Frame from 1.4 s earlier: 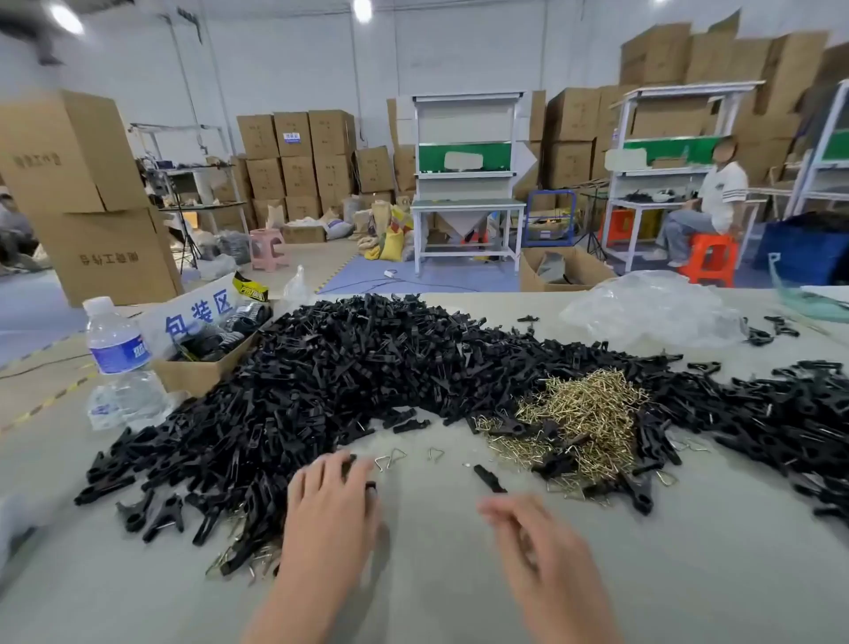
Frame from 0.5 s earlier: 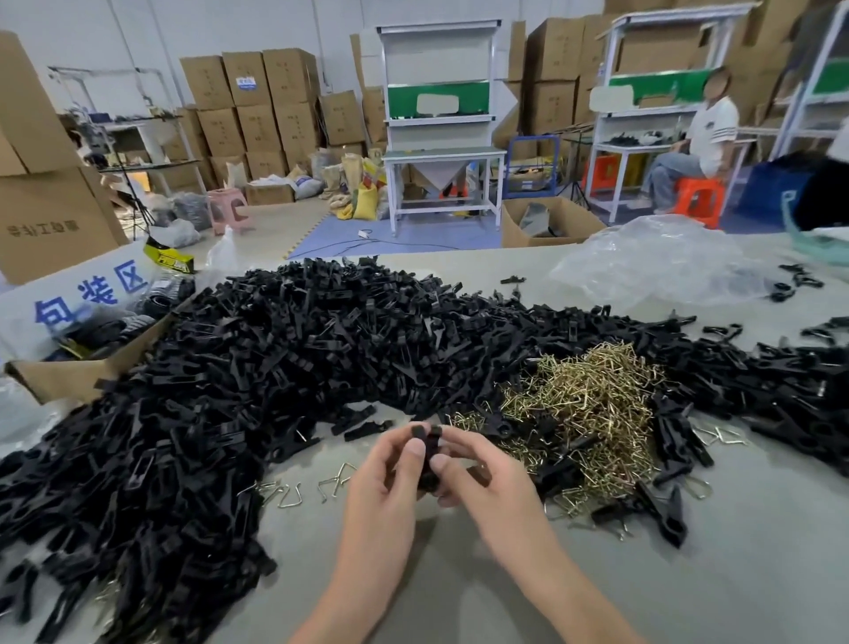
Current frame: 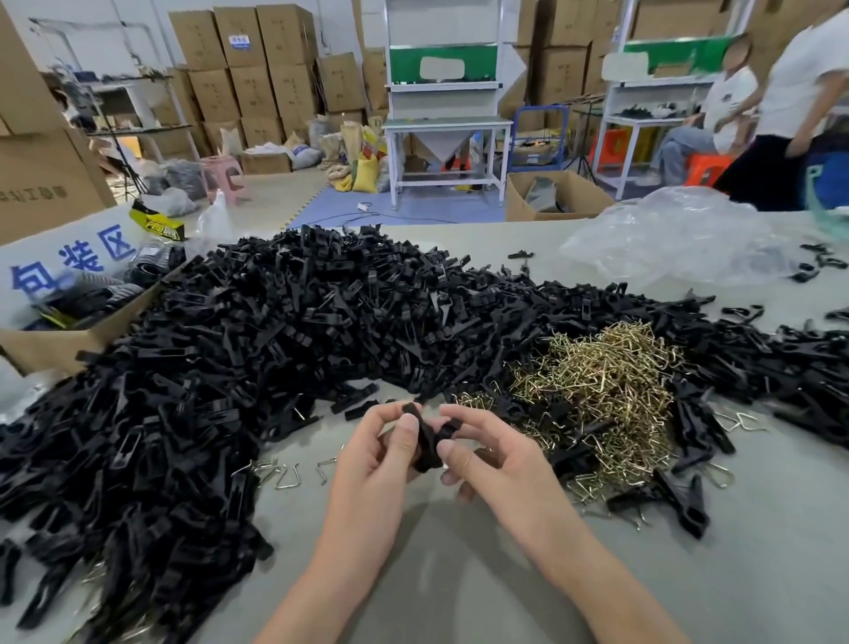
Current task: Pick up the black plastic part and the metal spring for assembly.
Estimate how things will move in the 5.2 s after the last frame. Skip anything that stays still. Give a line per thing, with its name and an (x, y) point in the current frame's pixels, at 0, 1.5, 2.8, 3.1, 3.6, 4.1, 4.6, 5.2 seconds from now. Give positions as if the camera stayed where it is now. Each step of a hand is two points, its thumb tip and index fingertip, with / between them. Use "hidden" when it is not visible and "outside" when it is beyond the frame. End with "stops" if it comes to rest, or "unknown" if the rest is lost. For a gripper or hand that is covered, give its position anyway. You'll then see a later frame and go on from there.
black plastic clip: (435, 442) (454, 429) (483, 410) (520, 390) (524, 393) (504, 399) (478, 410) (475, 410)
left hand: (412, 420)/(429, 418) (433, 425)/(446, 413) (434, 438)/(441, 414) (461, 465)/(464, 441) (495, 437)/(492, 424) (446, 429)/(448, 442) (435, 423)/(445, 408) (437, 414)/(447, 419)
right hand: (439, 445)/(437, 411) (458, 433)/(443, 404) (493, 415)/(488, 394) (542, 391)/(532, 376) (557, 386)/(542, 376) (524, 395)/(511, 380) (499, 408)/(486, 387) (493, 418)/(486, 395)

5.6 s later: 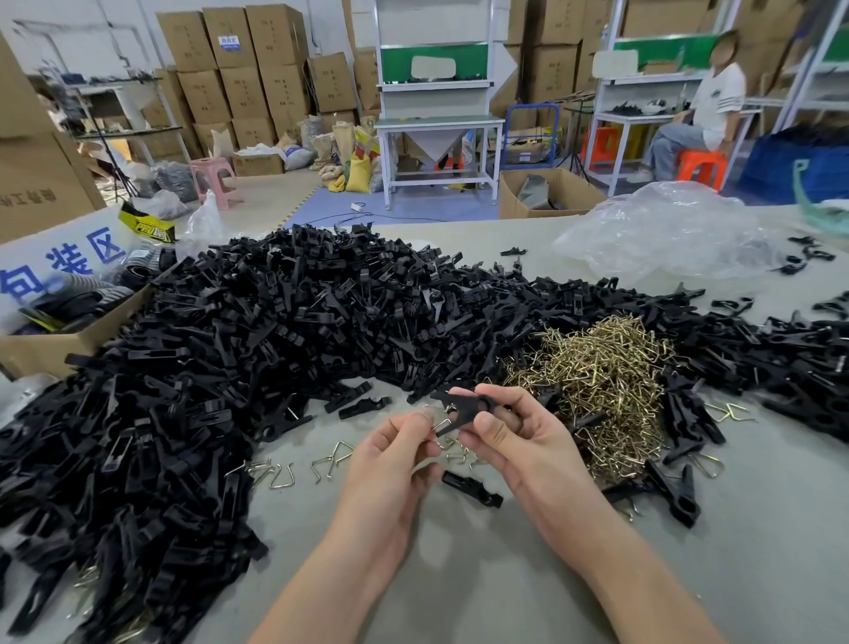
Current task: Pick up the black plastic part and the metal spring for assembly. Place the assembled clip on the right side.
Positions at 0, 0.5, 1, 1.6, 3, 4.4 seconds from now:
black plastic clip: (463, 408) (461, 411) (465, 424) (457, 431) (679, 359) hidden
left hand: (432, 413)/(439, 419) (453, 423)/(472, 422) (472, 438)/(486, 395) (461, 438)/(469, 417) (428, 408)/(463, 406) (343, 416)/(329, 384)
right hand: (479, 419)/(471, 394) (479, 405)/(467, 391) (480, 417)/(458, 398) (479, 423)/(452, 408) (693, 372)/(686, 350) (479, 420)/(458, 395)

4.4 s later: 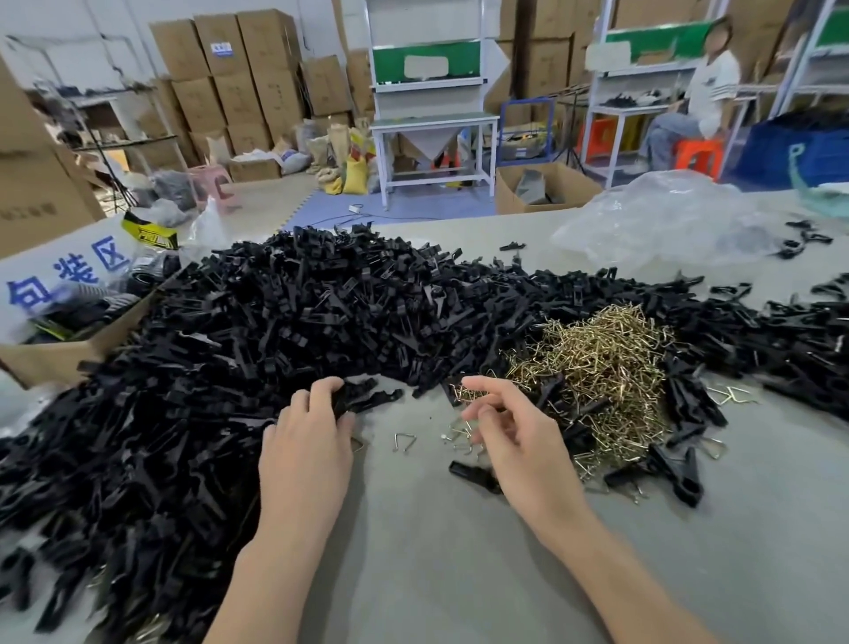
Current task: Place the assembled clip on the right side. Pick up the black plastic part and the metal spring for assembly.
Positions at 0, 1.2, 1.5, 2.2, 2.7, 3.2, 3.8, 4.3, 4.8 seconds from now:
black plastic clip: hidden hidden (338, 380) (444, 393) (456, 392) (448, 404) (447, 404) (442, 399) (441, 400)
black plastic clip half: hidden hidden hidden (334, 389) (414, 401) (423, 409) (420, 414) hidden hidden
left hand: (349, 412)/(335, 382) (297, 392)/(301, 376) (346, 373)/(353, 356) (343, 376)/(346, 364) (407, 394)/(413, 387) (439, 415)/(446, 398) (429, 416)/(408, 363) (433, 410)/(437, 382) (433, 408)/(434, 396)
right hand: (482, 412)/(461, 387) (482, 409)/(458, 386) (480, 403)/(462, 377) (468, 406)/(454, 384) (470, 394)/(459, 385) (454, 411)/(458, 404) (455, 413)/(452, 383) (457, 410)/(453, 398) (454, 418)/(448, 404)

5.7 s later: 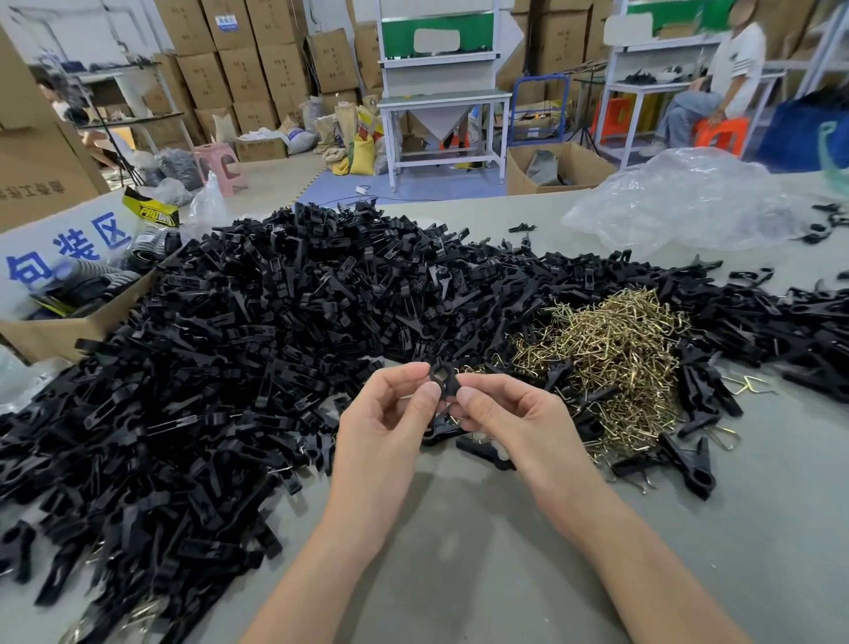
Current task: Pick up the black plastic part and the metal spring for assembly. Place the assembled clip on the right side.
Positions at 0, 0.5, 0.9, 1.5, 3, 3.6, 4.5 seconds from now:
black plastic clip: (444, 381) (443, 388) (434, 383) (461, 389) (632, 334) (604, 336) (483, 365)
left hand: (432, 388)/(433, 373) (429, 388)/(436, 373) (445, 399)/(443, 365) (459, 405)/(468, 383) (528, 331)/(543, 325) (511, 334)/(555, 313) (457, 370)/(443, 350)
right hand: (459, 393)/(450, 379) (455, 396)/(441, 394) (466, 390)/(440, 403) (466, 391)/(457, 382) (663, 325)/(633, 325) (638, 322)/(610, 324) (513, 365)/(502, 345)

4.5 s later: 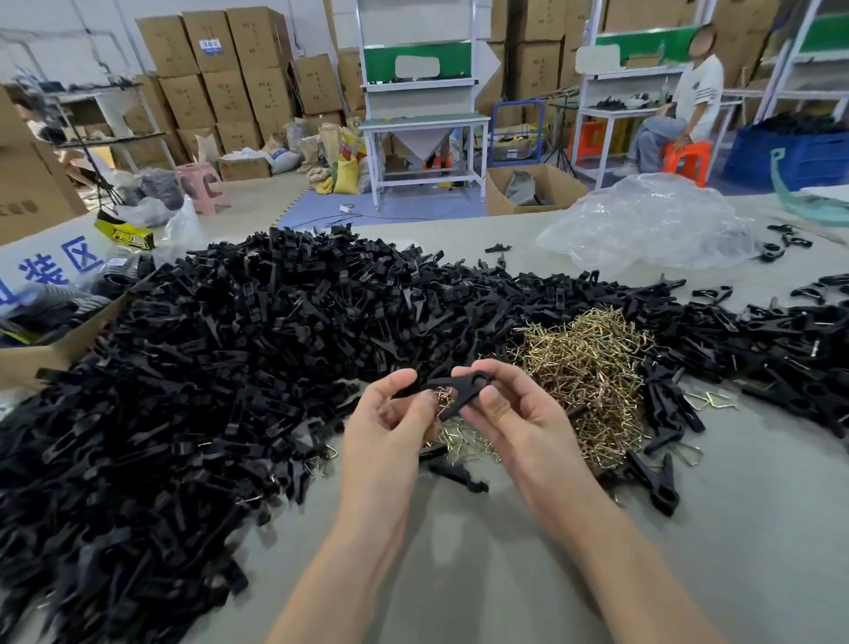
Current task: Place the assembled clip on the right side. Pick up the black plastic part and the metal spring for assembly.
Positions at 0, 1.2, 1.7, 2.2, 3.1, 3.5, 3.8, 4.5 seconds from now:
black plastic clip: (454, 389) (432, 440) (421, 446) (420, 444) (465, 391) (758, 290) hidden hidden
left hand: (429, 394)/(415, 374) (419, 376)/(467, 401) (414, 400)/(455, 403) (414, 402)/(445, 410) (453, 398)/(472, 385) (590, 394)/(605, 367) (529, 410)/(541, 383) (354, 418)/(338, 394)
right hand: (482, 389)/(471, 369) (426, 456)/(411, 432) (413, 468)/(412, 420) (421, 467)/(408, 410) (457, 406)/(449, 389) (785, 289)/(736, 294) (669, 324)/(640, 321) (446, 422)/(426, 406)

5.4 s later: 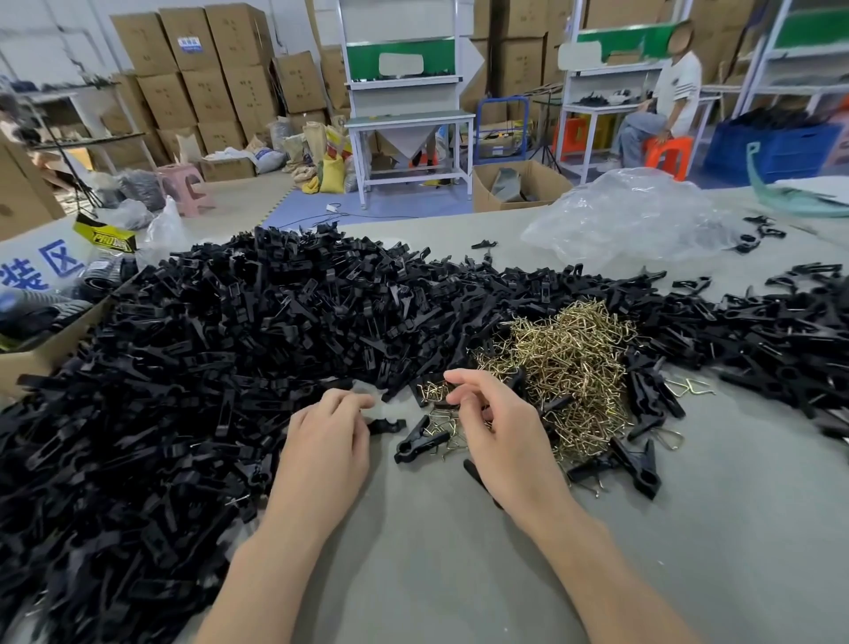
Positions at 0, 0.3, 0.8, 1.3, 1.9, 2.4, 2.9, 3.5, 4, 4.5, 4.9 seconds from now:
black plastic clip: (386, 426) (385, 418) (425, 392) (440, 400) (431, 391) (430, 392) (416, 402) (431, 420) (567, 338) (565, 338) (526, 348)
black plastic clip half: hidden hidden (392, 414) (387, 396) (411, 399) (405, 407) (406, 409) hidden hidden hidden hidden
left hand: (357, 419)/(369, 404) (384, 421)/(387, 408) (413, 408)/(426, 384) (378, 385)/(390, 380) (403, 396)/(416, 409) (399, 399)/(406, 371) (405, 400)/(404, 374) (411, 403)/(425, 396) (476, 384)/(482, 374) (483, 376)/(480, 378) (440, 376)/(449, 384)
right hand: (469, 398)/(445, 376) (469, 395)/(445, 375) (425, 397)/(410, 385) (448, 379)/(439, 382) (435, 398)/(427, 376) (430, 397)/(426, 373) (424, 408)/(419, 374) (431, 406)/(415, 385) (583, 336)/(570, 329) (580, 336)/(569, 327) (546, 343)/(530, 334)

